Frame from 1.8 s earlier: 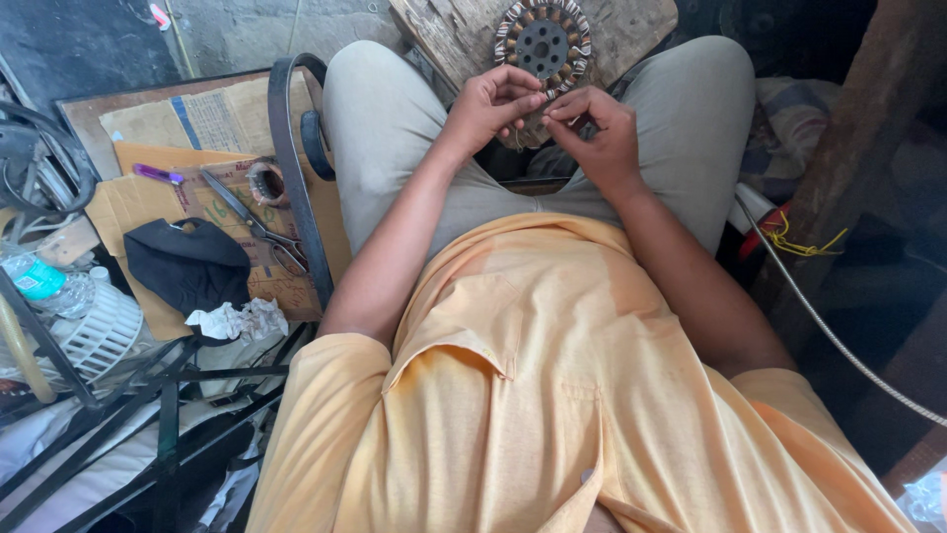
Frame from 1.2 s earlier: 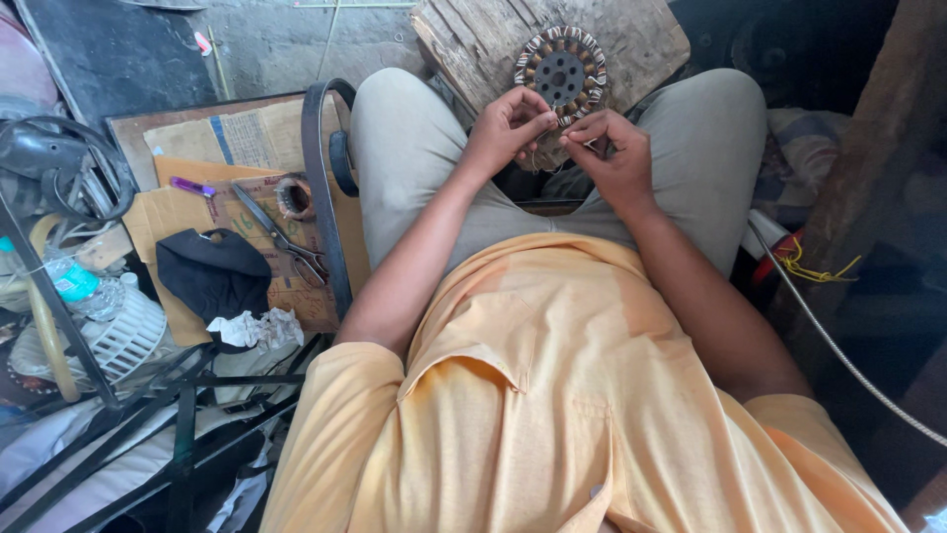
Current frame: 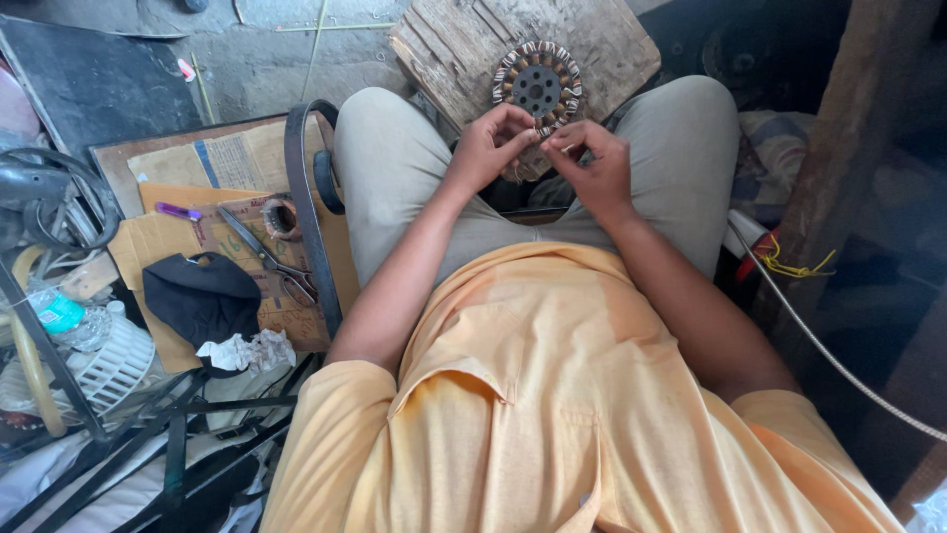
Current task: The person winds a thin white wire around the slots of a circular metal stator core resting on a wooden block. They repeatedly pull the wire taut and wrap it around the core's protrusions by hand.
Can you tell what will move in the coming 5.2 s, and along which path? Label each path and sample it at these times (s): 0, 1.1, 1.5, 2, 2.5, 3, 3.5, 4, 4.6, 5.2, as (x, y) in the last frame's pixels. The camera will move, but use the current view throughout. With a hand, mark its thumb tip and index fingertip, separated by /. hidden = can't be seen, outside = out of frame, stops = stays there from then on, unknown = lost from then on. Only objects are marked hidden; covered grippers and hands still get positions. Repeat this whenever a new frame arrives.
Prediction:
left hand: (532, 136)/(530, 128) (518, 120)/(519, 120) (518, 119)/(519, 119) (517, 119)/(518, 119) (517, 117)/(520, 117) (520, 119)/(521, 119) (532, 133)/(536, 118) (530, 134)/(537, 128) (528, 136)/(530, 133) (524, 128)/(527, 126)
right hand: (551, 148)/(561, 146) (569, 127)/(575, 127) (566, 126)/(573, 126) (562, 129)/(570, 128) (552, 144)/(562, 142) (549, 146)/(562, 145) (553, 149)/(564, 148) (547, 156)/(554, 148) (551, 148)/(557, 145) (565, 128)/(568, 122)

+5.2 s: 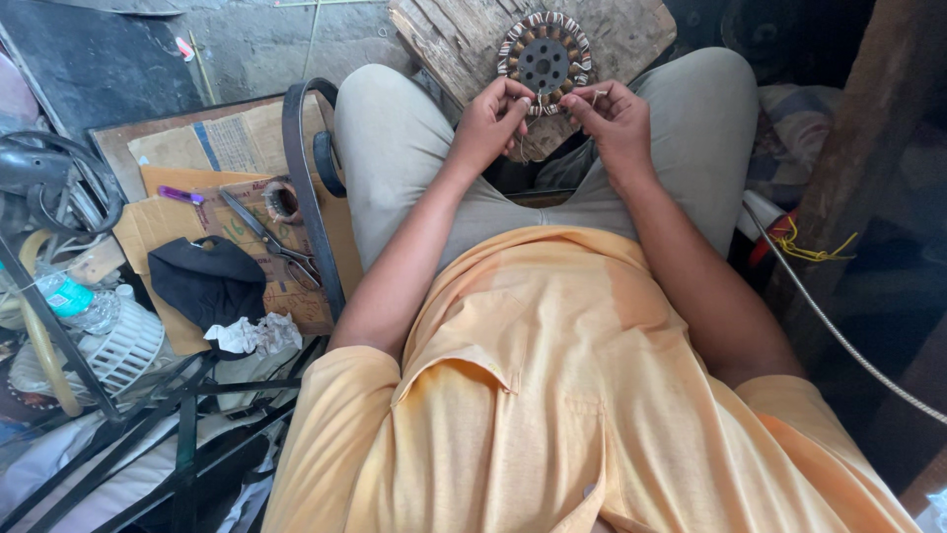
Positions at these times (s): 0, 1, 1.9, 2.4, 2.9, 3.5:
left hand: (528, 102)/(531, 101) (536, 106)/(534, 102) (540, 101)/(535, 95) (540, 105)/(528, 89) (515, 83)/(516, 81) (516, 84)/(516, 81)
right hand: (571, 101)/(575, 95) (554, 123)/(562, 117) (554, 117)/(563, 115) (542, 131)/(552, 128) (575, 99)/(581, 100) (574, 98)/(582, 100)

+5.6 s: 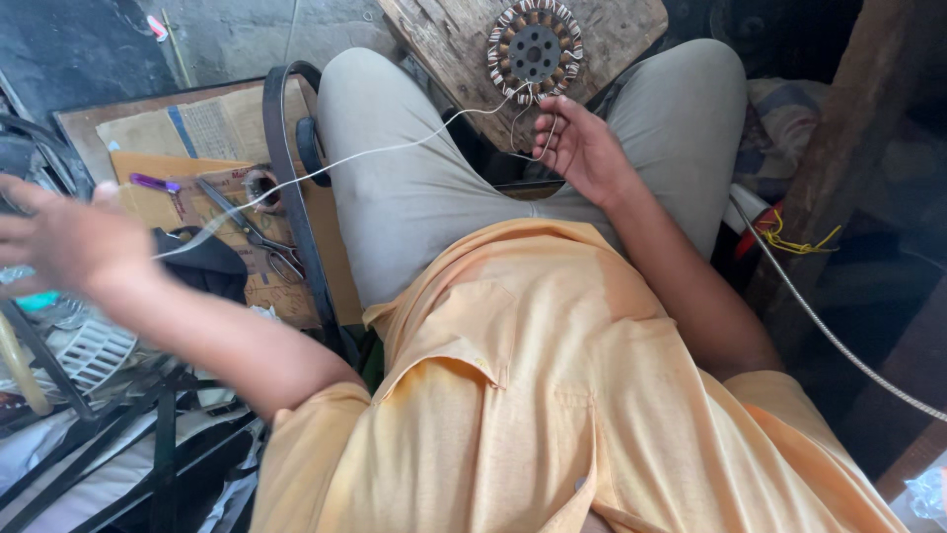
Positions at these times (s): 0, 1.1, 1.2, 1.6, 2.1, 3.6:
thin white wire: (355, 157) (246, 150) (246, 132) (326, 140) (347, 133) (416, 89)
right hand: (566, 101)/(546, 106) (559, 112)/(550, 117) (555, 115)/(547, 120) (541, 120)/(554, 88) (534, 116)/(540, 111) (522, 174)/(518, 155)

